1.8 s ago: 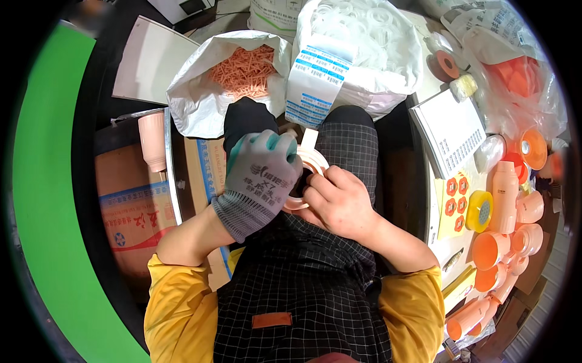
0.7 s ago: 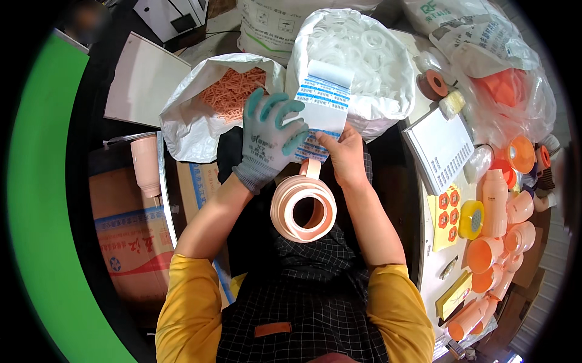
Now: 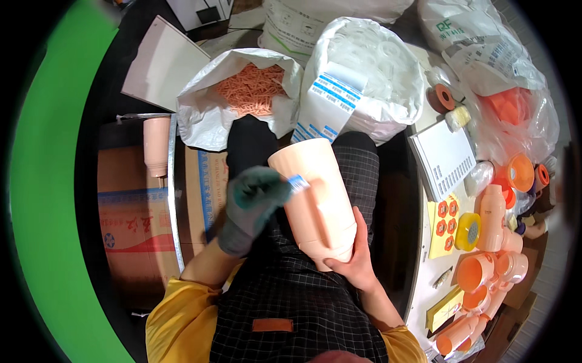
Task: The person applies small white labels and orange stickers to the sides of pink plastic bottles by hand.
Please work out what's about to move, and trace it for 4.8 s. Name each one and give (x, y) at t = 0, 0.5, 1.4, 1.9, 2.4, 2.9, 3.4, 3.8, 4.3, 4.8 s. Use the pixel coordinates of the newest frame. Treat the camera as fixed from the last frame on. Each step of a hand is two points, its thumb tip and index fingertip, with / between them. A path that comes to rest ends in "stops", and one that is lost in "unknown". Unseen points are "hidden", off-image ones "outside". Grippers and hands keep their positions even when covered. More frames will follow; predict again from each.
pink plastic bottle with handle: (316, 201) (307, 203) (295, 192) (284, 184) (296, 196) (292, 194) (292, 194) (292, 194) (292, 194) (302, 188)
small utility knife: (442, 277) (442, 277) (442, 277) (448, 261) (455, 231) (435, 173) (433, 173) (436, 171) (394, 178) (331, 187)
small blue and white label: (297, 183) (278, 178) hidden hidden hidden hidden hidden hidden hidden hidden
left hand: (286, 190)/(283, 182) (266, 181)/(266, 175) (264, 201)/(260, 185) (290, 174)/(275, 143) (340, 181)/(353, 147) (398, 188)/(420, 165) (399, 191)/(419, 166) (399, 193)/(421, 168) (359, 249)/(362, 228) (305, 216)/(307, 209)
right hand: (324, 261)/(350, 209) (314, 257)/(344, 208) (322, 144)/(334, 136) (443, 256)/(452, 263) (443, 225)/(456, 225) (427, 179)/(431, 176) (425, 177)/(428, 175) (431, 175)/(434, 169) (386, 183)/(392, 164) (321, 194)/(315, 177)

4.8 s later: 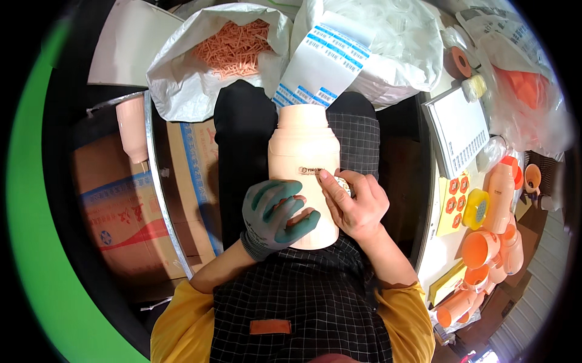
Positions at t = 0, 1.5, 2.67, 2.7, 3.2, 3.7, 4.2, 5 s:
pink plastic bottle with handle: (304, 174) (259, 171) (297, 189) (299, 154) (299, 154) (299, 154) (299, 154) (301, 178)
small utility knife: (342, 185) (408, 218) (458, 222) (458, 222) (457, 215) (457, 210) (468, 233) (330, 171)
small logo label: (311, 171) (237, 177) hidden hidden hidden hidden hidden hidden
orange flower-shaped sticker: (450, 205) (450, 205) (450, 205) (450, 205) (450, 205) (451, 205) (459, 227) (302, 193)
left hand: (309, 211)/(312, 206) (266, 112)/(264, 98) (384, 182)/(399, 169) (398, 190)/(413, 177) (436, 195)/(442, 185) (434, 196)/(441, 183) (431, 190)/(446, 185) (311, 239)/(276, 197)
right hand: (327, 186)/(321, 170) (380, 205)/(388, 195) (448, 213)/(451, 214) (448, 214)/(451, 215) (450, 208)/(451, 211) (447, 201)/(451, 207) (451, 219)/(457, 227) (309, 177)/(335, 167)

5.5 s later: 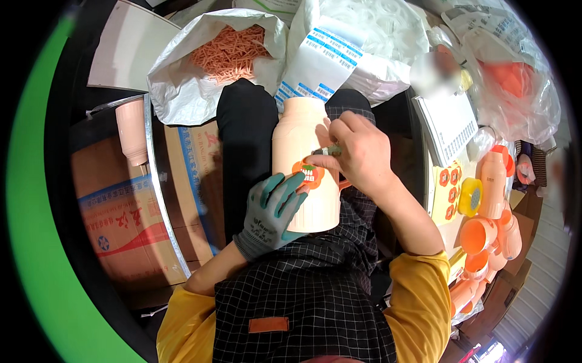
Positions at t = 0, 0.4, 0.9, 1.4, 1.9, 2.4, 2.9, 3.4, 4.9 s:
pink plastic bottle with handle: (306, 165) (322, 168) (497, 154) (513, 131) (511, 143) stops
pink plastic bottle with handle: (132, 132) (132, 132) (132, 132) (132, 132) (132, 132) (138, 112) (133, 153) (271, 153) (261, 90)
small utility knife: (329, 151) (348, 172) (405, 215) (433, 239) (449, 253) stops
orange flower-shaped sticker: (308, 173) (309, 168) (518, 153) (527, 141) hidden hidden hidden hidden hidden
left hand: (311, 225)/(304, 191) (298, 203)/(294, 179) (313, 215)/(334, 189) (322, 211)/(337, 186) (252, 140)/(236, 112) (237, 126)/(226, 106) (271, 154)/(261, 131) (291, 168)/(290, 145) (289, 120)/(232, 81)
right hand: (314, 156)/(335, 137) (324, 184)/(345, 155) (475, 180)/(478, 188) (487, 147)/(494, 149) (423, 204)/(441, 204) (365, 191)/(370, 170) (359, 182)/(367, 164) (337, 161)/(302, 155) (258, 128)/(274, 70)

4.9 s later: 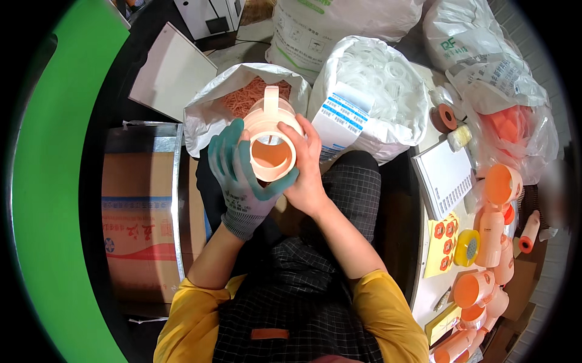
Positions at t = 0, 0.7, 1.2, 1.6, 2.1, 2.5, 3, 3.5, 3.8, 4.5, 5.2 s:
pink plastic bottle with handle: (271, 141) (314, 217) (307, 212) (312, 197) (312, 202) (313, 206) (313, 212) (313, 212) (313, 212) (315, 227) (306, 217)
small blue and white label: hidden hidden hidden hidden hidden hidden hidden hidden hidden (309, 183) (277, 194)
translucent white plastic ring: hidden (383, 97) (328, 176) (307, 204) hidden hidden hidden (310, 222) (310, 222) hidden hidden
left hand: (289, 166)/(247, 131) (327, 247)/(322, 205) (313, 236)/(301, 208) (301, 234)/(298, 223) (297, 227)/(300, 201) (300, 206)/(296, 197) (320, 141)/(304, 103) (327, 148)/(326, 118) (331, 160)/(331, 150) (305, 193)/(303, 187) (268, 197)/(266, 188)
right hand: (264, 171)/(279, 126) (382, 97)/(384, 96) (343, 186)/(349, 177) (305, 241)/(309, 229) (298, 240)/(300, 223) (304, 234)/(315, 225) (332, 242)/(343, 221) (337, 160)/(334, 151) (341, 163)/(340, 154) (357, 235)/(349, 227) (310, 268)/(346, 227)

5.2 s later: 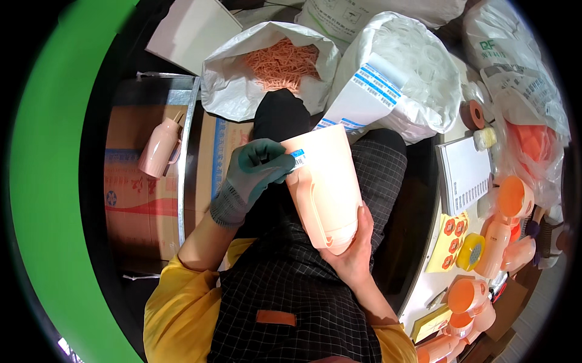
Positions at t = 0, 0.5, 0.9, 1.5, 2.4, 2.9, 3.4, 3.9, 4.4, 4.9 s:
pink plastic bottle with handle: (323, 188) (320, 189) (360, 199) (326, 188) (334, 188) (334, 188) (334, 188) (325, 184) stops
small utility knife: (436, 299) (436, 299) (436, 299) (436, 299) (460, 206) (458, 202) (424, 192) (366, 178) (364, 175) (376, 174)
small blue and white label: (297, 159) (286, 165) hidden hidden hidden hidden hidden hidden hidden hidden
small logo label: hidden hidden hidden hidden (446, 189) (446, 189) (423, 183) (335, 183) stops
left hand: (287, 160)/(286, 151) (283, 169)/(277, 161) (289, 188)/(295, 166) (316, 195)/(328, 164) (421, 195)/(444, 175) (421, 197)/(444, 177) (382, 237)/(398, 214) (320, 216)/(326, 214) (321, 219)/(328, 219) (320, 213)/(323, 204)
right hand: (318, 242)/(364, 205) (318, 240)/(355, 210) (388, 225)/(416, 172) (435, 249)/(440, 245) (456, 201)/(457, 204) (454, 196)/(454, 204) (428, 183)/(429, 197) (346, 181)/(355, 181) (346, 180)/(358, 181) (357, 176)/(378, 178)

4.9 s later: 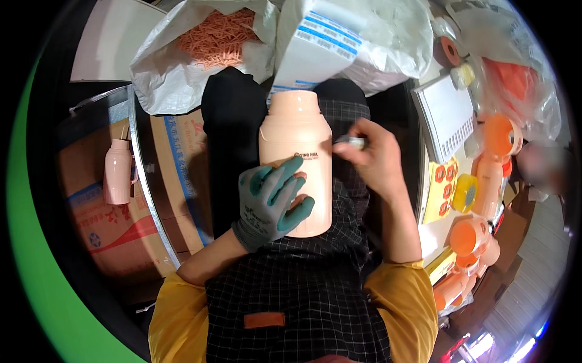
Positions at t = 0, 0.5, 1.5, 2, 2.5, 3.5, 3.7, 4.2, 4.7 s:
pink plastic bottle with handle: (296, 163) (287, 180) (317, 146) (317, 146) (317, 146) (292, 157) stops
small utility knife: (353, 142) (349, 189) (440, 211) (441, 207) (450, 231) (324, 193) (314, 191) (308, 193) (302, 201)
small logo label: (306, 156) (248, 176) hidden hidden hidden hidden hidden hidden hidden
orange flower-shaped sticker: (444, 209) (444, 209) (444, 209) (448, 201) (426, 195) (299, 165) (290, 166) (287, 166) (284, 166)
left hand: (298, 196)/(299, 188) (253, 102)/(260, 88) (398, 209)/(425, 200) (398, 207)/(422, 200) (399, 211)/(424, 203) (293, 199)/(269, 166) (299, 200)/(269, 166) (302, 202)/(269, 169) (298, 203)/(279, 172)
right hand: (330, 146)/(354, 141) (321, 191)/(328, 168) (429, 210)/(432, 210) (431, 205)/(433, 205) (445, 225)/(452, 219) (308, 190)/(304, 176) (306, 193)/(297, 176) (305, 192)/(295, 174) (312, 204)/(309, 179)

